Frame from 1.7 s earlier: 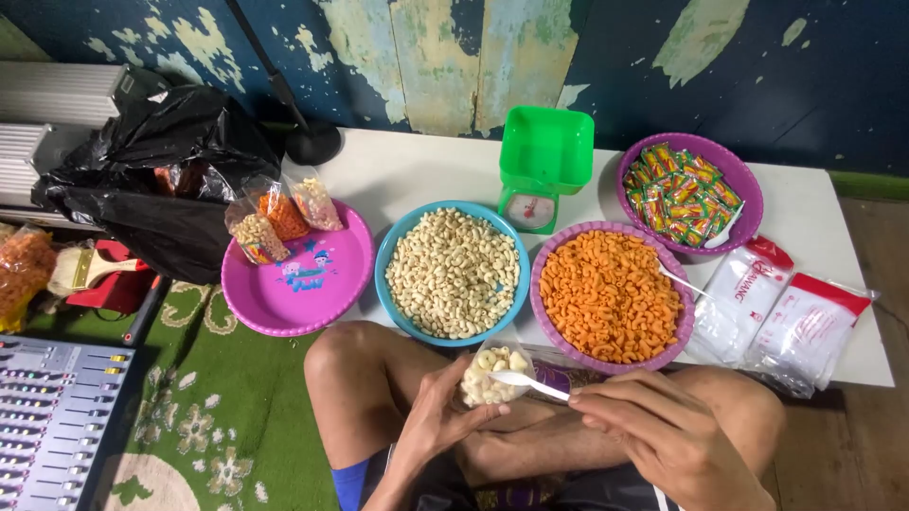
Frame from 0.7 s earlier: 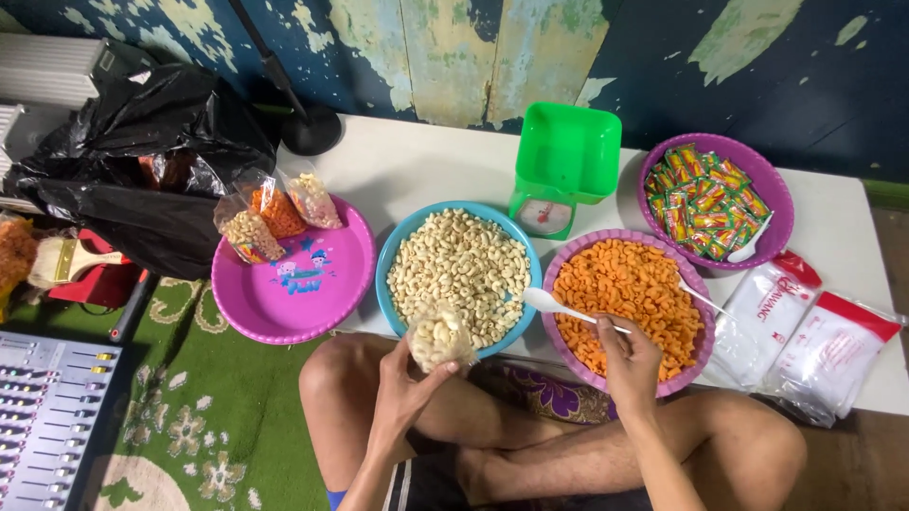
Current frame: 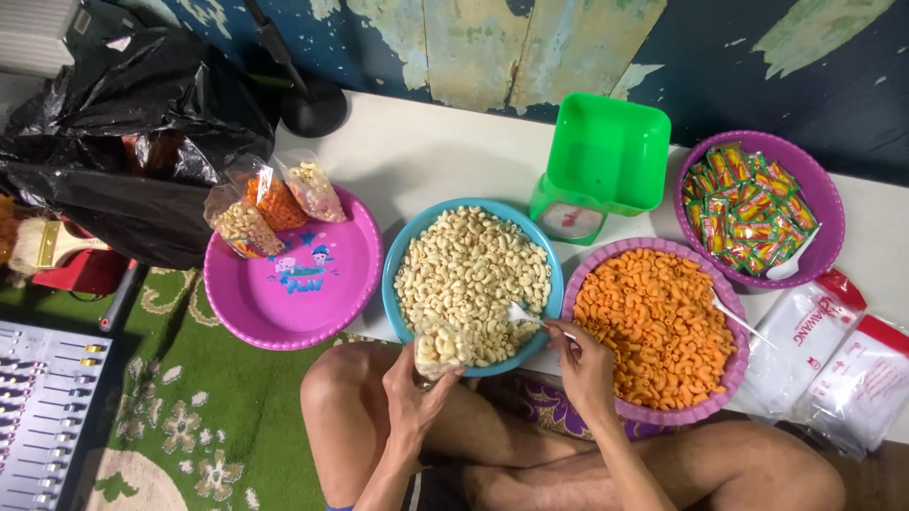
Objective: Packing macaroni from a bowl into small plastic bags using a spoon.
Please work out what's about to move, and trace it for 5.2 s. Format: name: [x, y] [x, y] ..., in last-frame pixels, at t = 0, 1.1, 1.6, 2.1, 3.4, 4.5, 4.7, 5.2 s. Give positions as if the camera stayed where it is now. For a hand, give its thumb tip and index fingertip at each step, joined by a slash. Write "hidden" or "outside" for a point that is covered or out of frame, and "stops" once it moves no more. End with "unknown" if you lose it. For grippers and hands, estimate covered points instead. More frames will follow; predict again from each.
white plastic spoon: [537, 321] [580, 367] [575, 459] [602, 468] [537, 317] [583, 357] [577, 389] [580, 455]
small clear plastic bag of pale macaroni: [442, 349] [496, 389] [532, 432] [536, 443] [445, 358] [482, 372] [500, 390] [507, 410]
left hand: [461, 367]/[433, 339] [511, 421]/[491, 375] [549, 470]/[539, 408] [552, 487]/[538, 425] [462, 382]/[439, 353] [494, 405]/[474, 366] [516, 421]/[491, 377] [526, 442]/[503, 397]
right hand: [551, 335]/[546, 321] [639, 389]/[620, 376] outside/[622, 492] outside/[659, 504] [555, 331]/[549, 318] [640, 382]/[615, 368] [628, 423]/[610, 395] [622, 504]/[613, 481]

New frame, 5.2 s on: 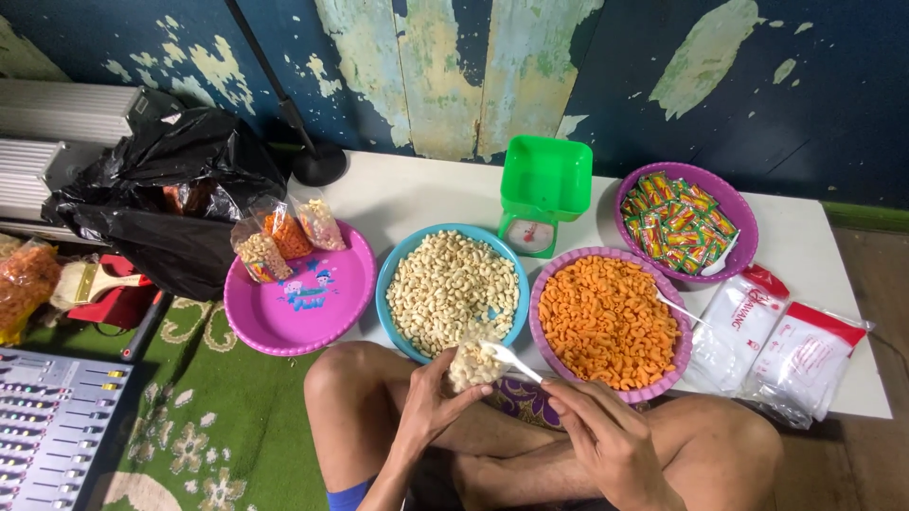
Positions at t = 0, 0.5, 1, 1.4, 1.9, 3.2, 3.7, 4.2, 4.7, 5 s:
white plastic spoon: [523, 368] [523, 359] [538, 317] [518, 313] [508, 311] [541, 334] [544, 382] [576, 362] [528, 314] [512, 283]
small clear plastic bag of pale macaroni: [476, 368] [471, 364] [426, 338] [431, 339] [432, 339] [478, 352] [496, 382] [482, 370] [397, 324] [391, 310]
left hand: [491, 388]/[474, 362] [488, 386]/[467, 361] [440, 355]/[420, 338] [442, 354]/[418, 329] [441, 354]/[419, 328] [491, 372]/[472, 350] [512, 406]/[503, 370] [494, 398]/[484, 359] [416, 342]/[390, 319] [407, 325]/[375, 299]
right hand: [557, 403]/[547, 381] [558, 396]/[552, 374] [554, 330]/[552, 319] [533, 319]/[529, 312] [524, 316]/[518, 310] [585, 348]/[568, 339] [590, 424]/[580, 406] [616, 400]/[609, 377] [553, 330]/[546, 319] [525, 295]/[521, 284]

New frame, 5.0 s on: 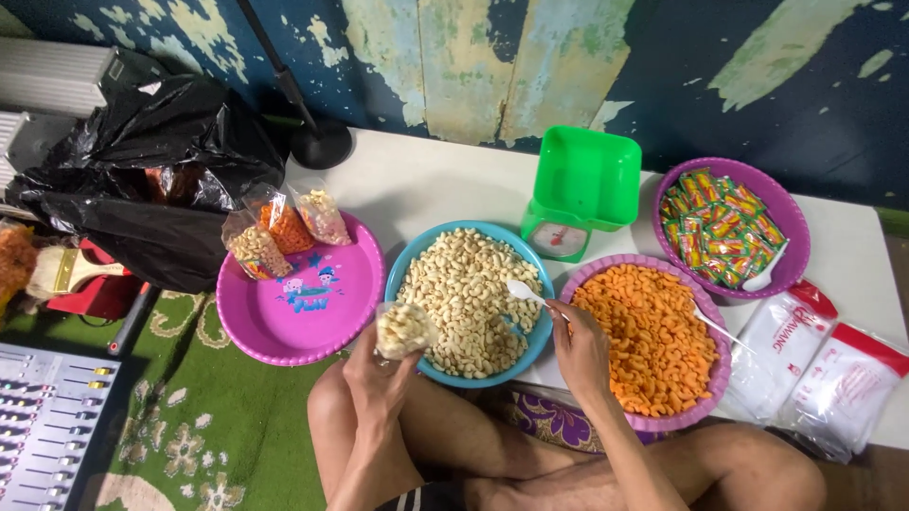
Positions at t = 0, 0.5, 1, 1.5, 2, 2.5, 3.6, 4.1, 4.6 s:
white plastic spoon: [538, 299] [516, 318] [473, 299] [519, 326] [493, 339] [527, 372] [540, 332] [530, 338] [540, 337]
small clear plastic bag of pale macaroni: [403, 329] [404, 329] [344, 316] [354, 318] [355, 322] [363, 323] stops
left hand: [421, 347]/[385, 316] [419, 343]/[389, 318] [372, 328]/[340, 311] [381, 335]/[341, 309] [381, 339]/[347, 315] [388, 341]/[352, 316] [389, 345]/[356, 321] [389, 346]/[353, 319] [390, 346]/[358, 326]
right hand: [553, 315]/[548, 300] [536, 337]/[527, 324] [501, 327]/[479, 307] [542, 354]/[528, 334] [519, 368]/[503, 349] [554, 398]/[549, 377] [562, 353]/[560, 337] [551, 344]/[546, 338] [555, 349]/[555, 338]

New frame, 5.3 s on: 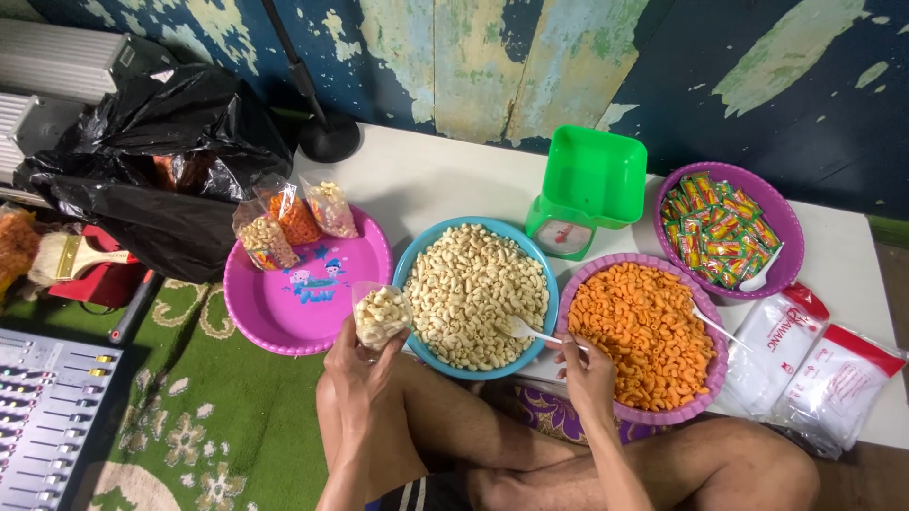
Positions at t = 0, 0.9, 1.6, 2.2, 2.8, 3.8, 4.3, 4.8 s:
white plastic spoon: [540, 335] [561, 338] [526, 326] [521, 319] stops
small clear plastic bag of pale macaroni: [381, 315] [487, 365] [490, 373] [525, 432] outside outside outside outside
left hand: [403, 335]/[374, 315] [497, 395]/[481, 352] [487, 385]/[485, 349] [528, 461]/[520, 408] outside outside outside outside/[514, 464]
right hand: [564, 342]/[559, 336] [619, 362]/[602, 352] [570, 356]/[556, 353] [590, 448]/[573, 396] outside outside/[592, 500] outside [600, 482]/[581, 453]

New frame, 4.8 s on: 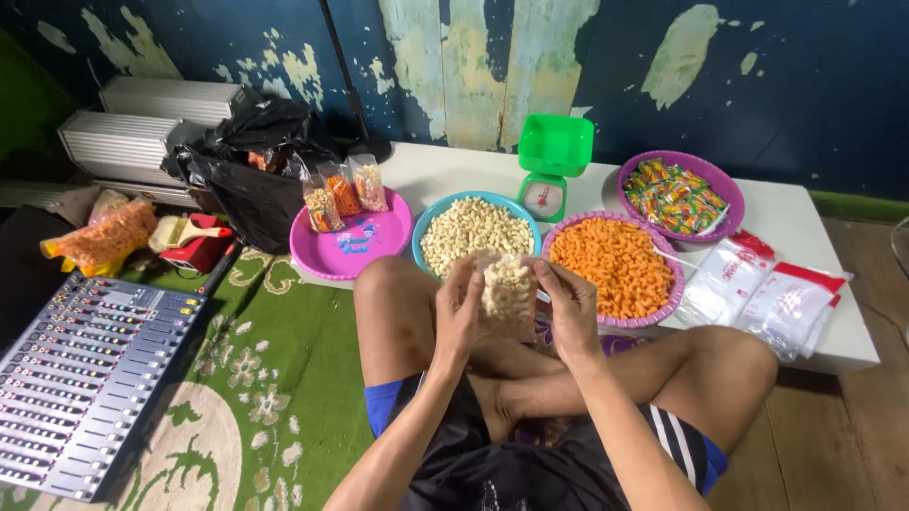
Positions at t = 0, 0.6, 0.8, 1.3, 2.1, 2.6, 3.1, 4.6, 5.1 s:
small clear plastic bag of pale macaroni: [507, 295] [484, 265] [483, 255] [482, 248] [481, 249] [481, 247] [482, 249] [511, 222] [513, 216]
left hand: [476, 267]/[484, 250] [483, 261]/[473, 263] [478, 251]/[474, 254] [471, 224]/[475, 236] [464, 224]/[476, 231] [462, 222]/[469, 238] [460, 216]/[475, 228] [521, 240]/[507, 220] [525, 232]/[504, 211]
right hand: [541, 262]/[531, 254] [470, 241]/[477, 236] [471, 232]/[486, 231] [482, 242]/[492, 237] [480, 236]/[492, 237] [485, 225]/[495, 238] [487, 240]/[491, 243] [533, 198]/[524, 190] [539, 223]/[523, 215]

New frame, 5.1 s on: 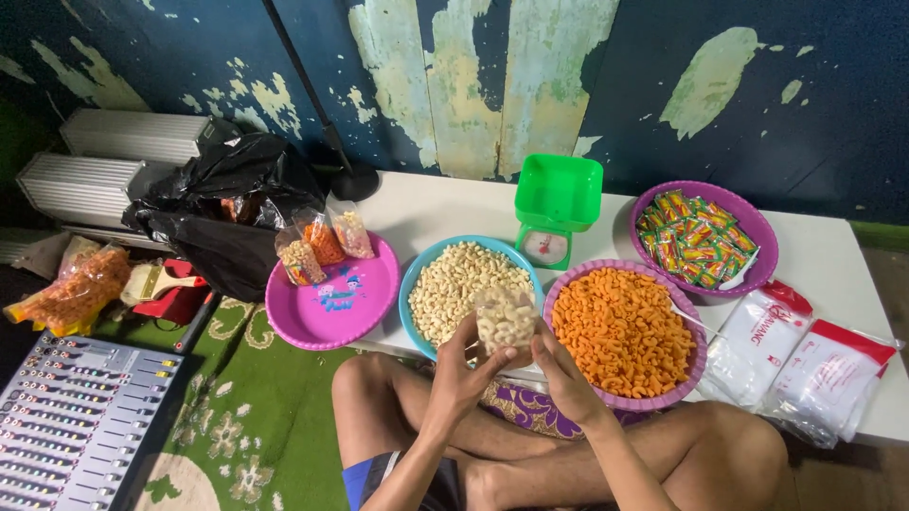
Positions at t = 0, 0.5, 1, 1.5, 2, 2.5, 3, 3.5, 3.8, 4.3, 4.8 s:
small clear plastic bag of pale macaroni: [504, 321] [498, 322] [496, 329] [496, 335] [481, 336] [478, 333] [482, 333] [483, 339] stops
left hand: [517, 350]/[493, 309] [508, 348]/[487, 309] [504, 351]/[486, 316] [494, 344]/[496, 322] [472, 322]/[481, 318] [466, 308]/[469, 325] [470, 311]/[475, 321] [471, 314]/[476, 330] [461, 310]/[466, 331] [458, 308]/[458, 336] [452, 308]/[471, 326]
right hand: [533, 340]/[518, 308] [516, 357]/[513, 305] [516, 342]/[507, 319] [501, 336]/[502, 322] [481, 323]/[481, 321] [481, 321]/[495, 317] [481, 306]/[503, 312] [485, 322]/[491, 330] [475, 312]/[483, 327] [480, 313]/[476, 323] [485, 319]/[487, 322]

